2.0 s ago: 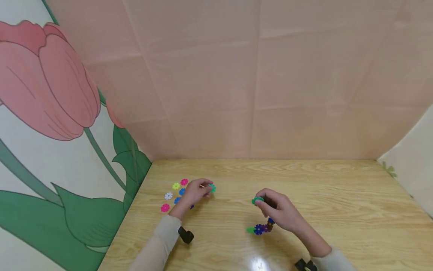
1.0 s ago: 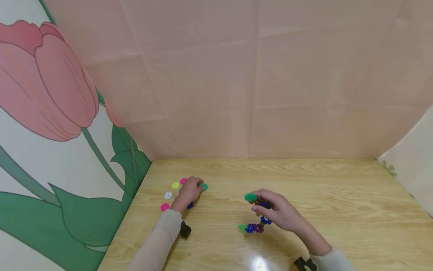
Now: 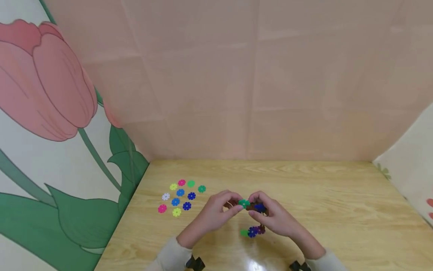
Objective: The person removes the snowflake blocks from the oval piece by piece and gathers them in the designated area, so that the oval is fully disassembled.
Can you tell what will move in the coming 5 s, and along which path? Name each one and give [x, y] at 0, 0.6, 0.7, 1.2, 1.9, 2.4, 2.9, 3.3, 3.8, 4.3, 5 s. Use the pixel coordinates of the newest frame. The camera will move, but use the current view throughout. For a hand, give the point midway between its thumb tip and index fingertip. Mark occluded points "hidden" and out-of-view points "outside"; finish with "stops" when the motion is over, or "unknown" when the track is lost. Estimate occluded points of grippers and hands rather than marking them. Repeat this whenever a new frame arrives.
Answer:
dark green snowflake block: [244, 203] [241, 204] [241, 204] [239, 205] [236, 204] [229, 199] [210, 197] [205, 200] stops
brown snowflake block: [252, 206] [250, 207] [250, 207] [247, 208] [245, 207] [249, 204] [249, 201] [248, 202] [247, 204] [244, 207] [243, 209]
brown snowflake block: [262, 228] [260, 229] [261, 230] hidden hidden hidden hidden [270, 224] [270, 225] hidden hidden
dark blue snowflake block: [252, 232] [252, 232] [253, 233] [256, 234] [259, 235] [258, 232] [257, 230] [261, 228] [260, 229] [260, 224] [254, 222]
light green snowflake block: [245, 233] [243, 232] [245, 235] [250, 235] [253, 239] [252, 233] [252, 230] [255, 228] [255, 228] [255, 224] [249, 220]
left hand: [252, 204] [250, 206] [250, 206] [249, 206] [246, 205] [239, 198] [217, 195] [213, 198] [211, 196] [245, 202] [254, 212]

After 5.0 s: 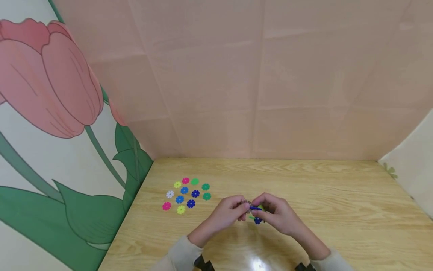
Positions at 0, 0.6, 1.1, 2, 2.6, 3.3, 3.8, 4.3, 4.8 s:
brown snowflake block: [247, 206] [238, 198] [219, 204] [204, 205] stops
dark blue snowflake block: [256, 209] [256, 203] [262, 197] [257, 197] [256, 197] [248, 203] [246, 203] [240, 200] [219, 207]
yellow snowflake block: hidden hidden hidden [262, 202] [261, 202] [256, 207] [255, 207] [255, 204] [259, 203]
dark blue snowflake block: [258, 220] [261, 221] [263, 221] [261, 226] [262, 225] [263, 226] [268, 227] [271, 226] [274, 225]
light green snowflake block: [252, 218] [255, 219] [257, 221] [256, 227] [258, 225] [259, 224] [264, 226] [269, 224] [271, 228]
left hand: [258, 209] [249, 199] [227, 202] [212, 206] [213, 205] [256, 204] [257, 206] [251, 203] [227, 207]
right hand: [261, 209] [261, 205] [267, 200] [264, 203] [263, 203] [260, 209] [260, 208] [262, 205] [267, 204]

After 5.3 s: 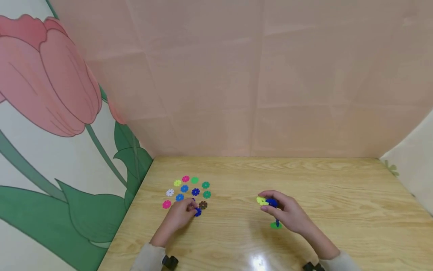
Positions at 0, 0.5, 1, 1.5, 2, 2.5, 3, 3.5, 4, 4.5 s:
yellow snowflake block: [262, 200] [260, 201] [252, 202] [250, 203] [249, 204] [249, 208] [231, 198] [197, 204] [175, 212] [170, 215]
dark blue snowflake block: [272, 202] [271, 203] [262, 202] [259, 203] [258, 205] [257, 210] [265, 203] [267, 202] [266, 198] [263, 199]
light green snowflake block: [275, 225] [277, 230] [270, 226] hidden hidden hidden hidden [284, 224] [279, 224] [277, 224]
left hand: [205, 210] [203, 209] [245, 201] [260, 201] [261, 205] [259, 209] [242, 198] [206, 204] [183, 212] [178, 215]
right hand: [269, 202] [269, 203] [263, 203] [264, 205] [263, 208] [263, 213] [269, 206] [274, 202] [272, 205] [270, 206]

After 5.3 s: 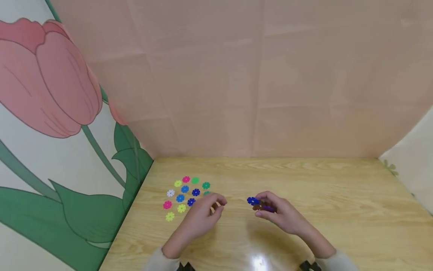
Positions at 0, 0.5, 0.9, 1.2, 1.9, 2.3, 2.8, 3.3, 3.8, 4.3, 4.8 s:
dark blue snowflake block: [253, 201] [251, 205] [249, 208] [249, 206] [243, 201] [230, 206] [201, 212] [184, 218] stops
brown snowflake block: [259, 205] [259, 208] [258, 209] [257, 209] [257, 204] [260, 201] [262, 201] [260, 203] [260, 203] [257, 207] [250, 209]
purple snowflake block: [269, 209] [268, 210] [267, 212] [265, 210] [267, 208] [270, 204] [271, 203] [270, 204] [270, 204] [266, 208] [259, 208]
left hand: [233, 206] [256, 207] [260, 210] [259, 208] [254, 203] [239, 205] [209, 212] [191, 218] [190, 219] [210, 210] [249, 204]
right hand: [263, 208] [263, 211] [263, 212] [263, 210] [265, 207] [270, 202] [272, 202] [271, 203] [271, 204] [268, 208] [265, 213]

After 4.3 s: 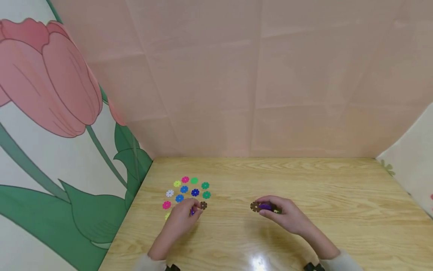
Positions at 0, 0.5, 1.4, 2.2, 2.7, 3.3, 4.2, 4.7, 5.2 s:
brown snowflake block: [256, 206] [249, 208] [246, 207] [233, 207] [211, 214] [203, 217] stops
purple snowflake block: [265, 207] [258, 207] [255, 206] [262, 201] [262, 201] [259, 203] [251, 204] [247, 206] [243, 204]
dark blue snowflake block: hidden hidden hidden hidden hidden [265, 206] [259, 207] [256, 208] [253, 207]
light green snowflake block: [277, 211] [273, 211] [268, 208] [274, 207] [275, 207] [272, 209] [268, 210] [267, 210] [262, 207]
left hand: [210, 210] [248, 203] [257, 208] [241, 206] [219, 214] [211, 217] [236, 208] [256, 209] [254, 208]

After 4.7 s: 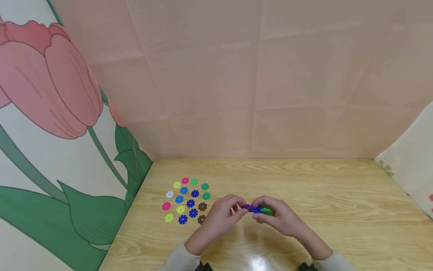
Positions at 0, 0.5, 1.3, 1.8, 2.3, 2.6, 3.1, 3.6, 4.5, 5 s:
purple snowflake block: [247, 207] [243, 206] [240, 207] [219, 212] [196, 218] [193, 225] stops
left hand: [256, 210] [254, 209] [252, 209] [230, 213] [206, 216] [202, 223] [206, 217] [243, 214] [260, 211] [261, 210]

